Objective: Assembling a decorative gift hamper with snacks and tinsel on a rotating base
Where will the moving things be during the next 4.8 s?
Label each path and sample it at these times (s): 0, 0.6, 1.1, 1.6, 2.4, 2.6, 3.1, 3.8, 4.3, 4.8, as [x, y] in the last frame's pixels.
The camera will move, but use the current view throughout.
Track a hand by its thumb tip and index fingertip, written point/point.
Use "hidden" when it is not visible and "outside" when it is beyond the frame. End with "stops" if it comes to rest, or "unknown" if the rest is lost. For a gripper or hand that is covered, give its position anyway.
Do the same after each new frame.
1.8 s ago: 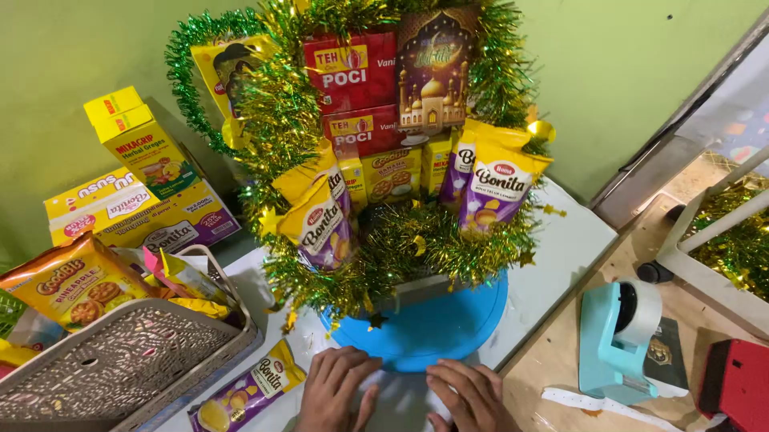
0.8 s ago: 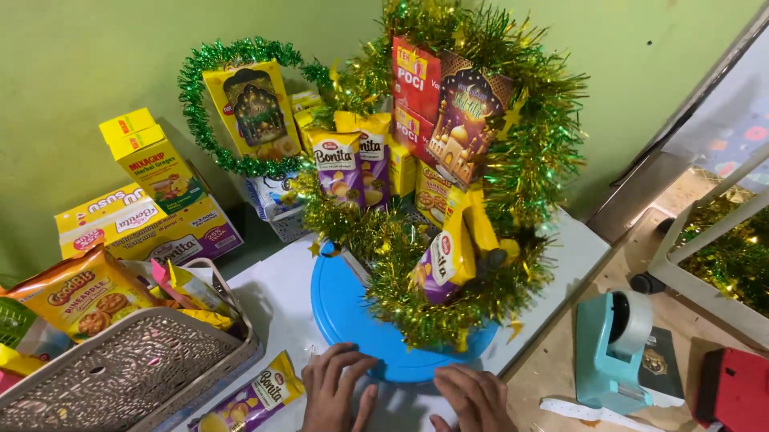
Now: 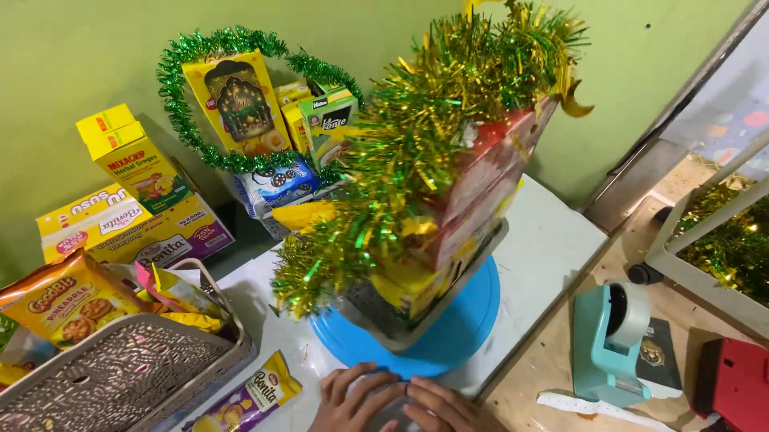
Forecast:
snack hamper with gold tinsel and red tea boxes: [427, 198] [395, 202] [368, 208] [366, 180] [424, 186] [428, 188] [425, 202] [412, 199] [388, 206] [366, 209]
left hand: [398, 412]/[404, 383] [355, 374]/[352, 351] [368, 382]/[369, 364] [359, 378]/[356, 348] [385, 419]/[387, 378] [361, 401]/[366, 357] [358, 408]/[367, 367] [357, 385]/[350, 349] [342, 376]/[339, 342] [349, 377]/[349, 356]
right hand: outside/[404, 403] [433, 413]/[424, 383] [437, 407]/[429, 377] [431, 411]/[422, 384] [422, 422]/[416, 389] [431, 415]/[424, 383] [434, 413]/[426, 379] [450, 393]/[450, 363] [446, 399]/[441, 371] [433, 409]/[429, 378]

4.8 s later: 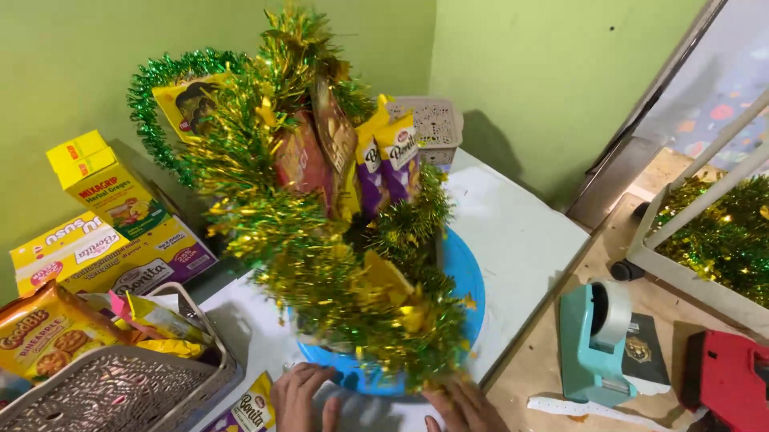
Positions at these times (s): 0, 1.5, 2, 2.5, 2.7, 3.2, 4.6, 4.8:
snack hamper with gold tinsel and red tea boxes: [346, 222] [402, 220] [397, 212] [369, 216] [364, 221] [342, 211] [400, 215] [392, 210]
left hand: [335, 394]/[336, 372] [319, 403]/[324, 415] [364, 412]/[376, 392] [369, 413]/[371, 387] [356, 407]/[356, 391] [320, 396]/[317, 375] [321, 378]/[326, 365] [350, 394]/[353, 399]
right hand: [423, 421]/[417, 390] [408, 416]/[396, 407] [405, 417]/[398, 405] [410, 404]/[407, 405] [414, 404]/[410, 387] [401, 412]/[397, 403] [481, 394]/[499, 408] [408, 421]/[394, 400]

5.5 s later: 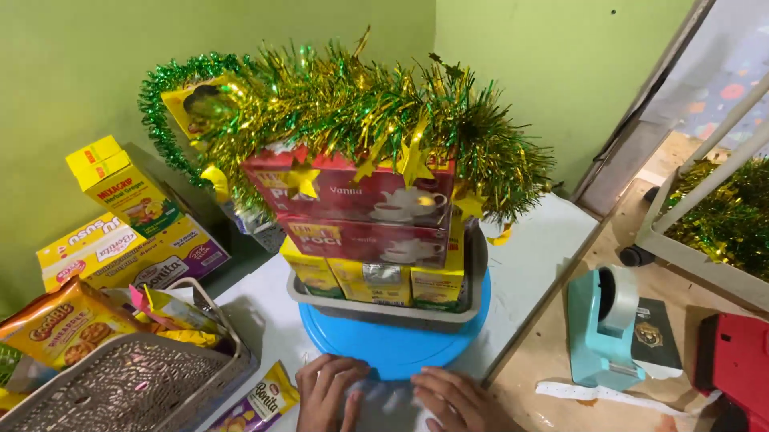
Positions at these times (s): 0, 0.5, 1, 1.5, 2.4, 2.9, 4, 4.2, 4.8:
snack hamper with gold tinsel and red tea boxes: [382, 204] [369, 200] [370, 205] [368, 205] [388, 194] [394, 190] [398, 190] [400, 189] [381, 201]
left hand: [357, 387]/[370, 372] [387, 375]/[383, 362] [387, 336]/[380, 328] [380, 338]/[387, 331] [392, 343]/[387, 339] [368, 328]/[356, 327] [376, 332]/[357, 342] [412, 398]/[400, 391] [422, 415]/[419, 384]
right hand: [422, 420]/[414, 390] [431, 411]/[419, 383] [427, 430]/[407, 403] [425, 428]/[411, 404] [467, 366]/[466, 345] [484, 343]/[481, 326] [490, 343]/[485, 314] [487, 346]/[478, 313] [436, 400]/[419, 369]

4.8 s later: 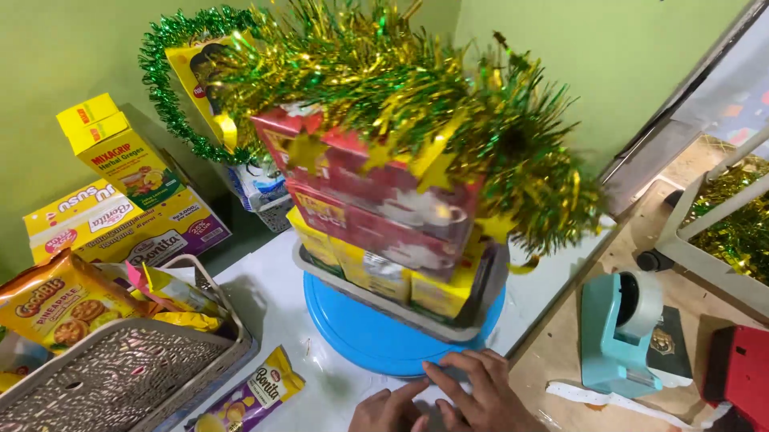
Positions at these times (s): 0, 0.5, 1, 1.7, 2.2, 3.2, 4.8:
snack hamper with gold tinsel and red tea boxes: [396, 186] [359, 200] [394, 164] [427, 187] [402, 182] [350, 195] [430, 181]
left hand: [428, 413]/[425, 380] [437, 420]/[442, 392] [442, 428]/outside outside/[444, 431] outside [443, 426]/[437, 431] outside
right hand: [443, 398]/[426, 365] [501, 359]/[501, 328] [453, 393]/[445, 367] [467, 377]/[467, 361] [475, 369]/[476, 349] [491, 352]/[491, 332] [469, 373]/[474, 334]

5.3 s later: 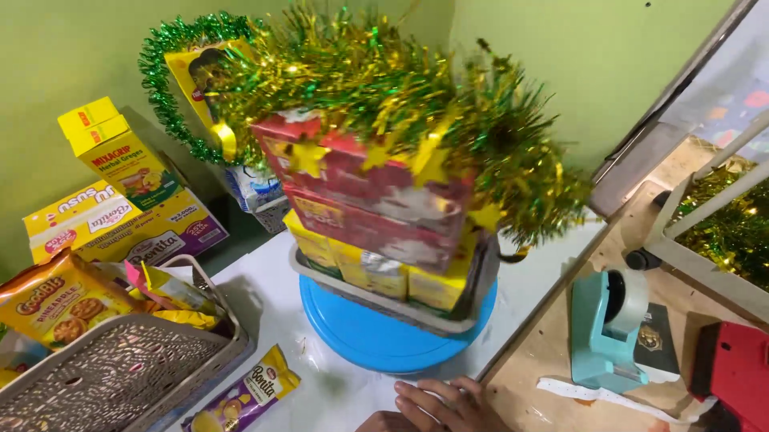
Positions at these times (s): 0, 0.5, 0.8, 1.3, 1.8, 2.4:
snack hamper with gold tinsel and red tea boxes: [390, 186] [364, 198] [353, 179] [388, 164] [395, 163] [347, 182]
right hand: [407, 422]/[399, 396] [452, 386]/[467, 369] [437, 400]/[429, 369] [449, 383]/[446, 354] [443, 395]/[434, 361] [479, 357]/[481, 317]

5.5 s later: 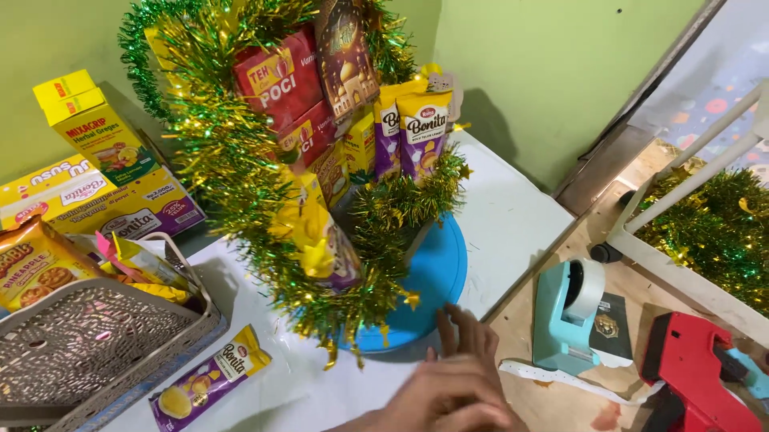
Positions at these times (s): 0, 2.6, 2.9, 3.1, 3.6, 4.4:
snack hamper with gold tinsel and red tea boxes: [322, 168] [327, 173] [315, 168] [329, 160] [379, 157] [389, 163]
left hand: [513, 416]/[515, 413] [462, 391]/[459, 339] [422, 394]/[417, 351] [349, 394]/[344, 361] [320, 367]/[312, 345] [445, 399]/[438, 356]

